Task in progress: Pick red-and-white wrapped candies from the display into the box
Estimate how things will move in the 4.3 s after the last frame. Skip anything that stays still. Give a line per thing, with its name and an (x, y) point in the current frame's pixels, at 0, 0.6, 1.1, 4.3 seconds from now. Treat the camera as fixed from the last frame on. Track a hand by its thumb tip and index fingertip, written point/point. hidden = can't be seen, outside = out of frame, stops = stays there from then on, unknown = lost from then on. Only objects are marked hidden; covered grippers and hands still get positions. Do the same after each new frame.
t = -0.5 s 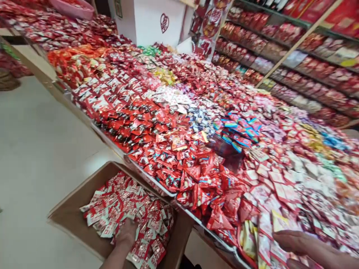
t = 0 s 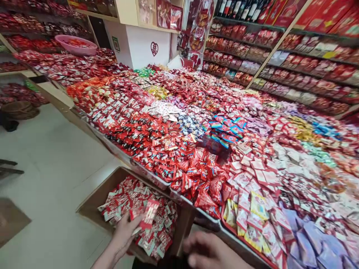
bunch of red-and-white wrapped candies: (146, 214) (145, 260) outside (197, 175)
left hand: (143, 213)/(140, 214) (153, 256)/(149, 242) outside (192, 164)/(179, 157)

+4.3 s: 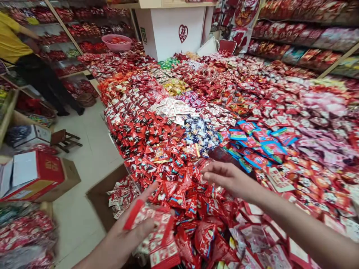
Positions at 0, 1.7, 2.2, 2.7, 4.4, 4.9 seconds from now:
bunch of red-and-white wrapped candies: (155, 230) hidden hidden (172, 209) hidden hidden
right hand: (201, 177)/(199, 176) (211, 171)/(212, 173) (200, 174)/(201, 177) (201, 183)/(204, 188) unknown

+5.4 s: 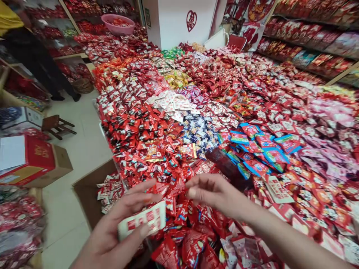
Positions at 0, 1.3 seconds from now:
bunch of red-and-white wrapped candies: (143, 220) outside
left hand: (146, 225)/(149, 205) outside/(131, 242)
right hand: (184, 191)/(185, 194) outside

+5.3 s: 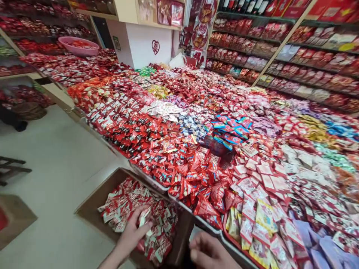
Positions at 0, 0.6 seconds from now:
bunch of red-and-white wrapped candies: (145, 220) (168, 243)
left hand: (149, 221)/(148, 208) (161, 264)/(172, 228)
right hand: (182, 251)/(183, 246) (172, 228)/(172, 223)

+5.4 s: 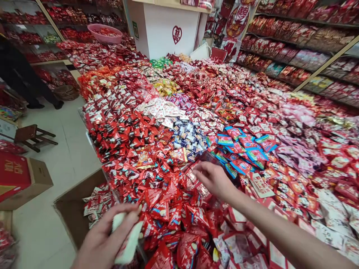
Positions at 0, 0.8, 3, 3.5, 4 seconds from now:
bunch of red-and-white wrapped candies: (127, 236) outside hidden hidden (130, 225)
left hand: (142, 209)/(139, 206) (126, 260)/(138, 248) unknown
right hand: (190, 176)/(189, 178) outside (208, 180)/(211, 180) (210, 193)/(210, 189) (190, 187)/(191, 190)

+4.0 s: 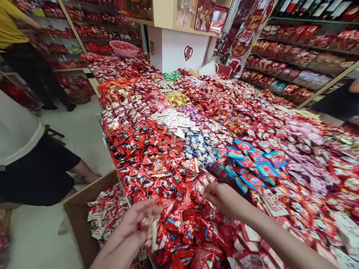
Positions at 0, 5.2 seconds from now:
left hand: (144, 226)/(149, 206) (134, 250)/(136, 244)
right hand: (203, 198)/(203, 202) outside

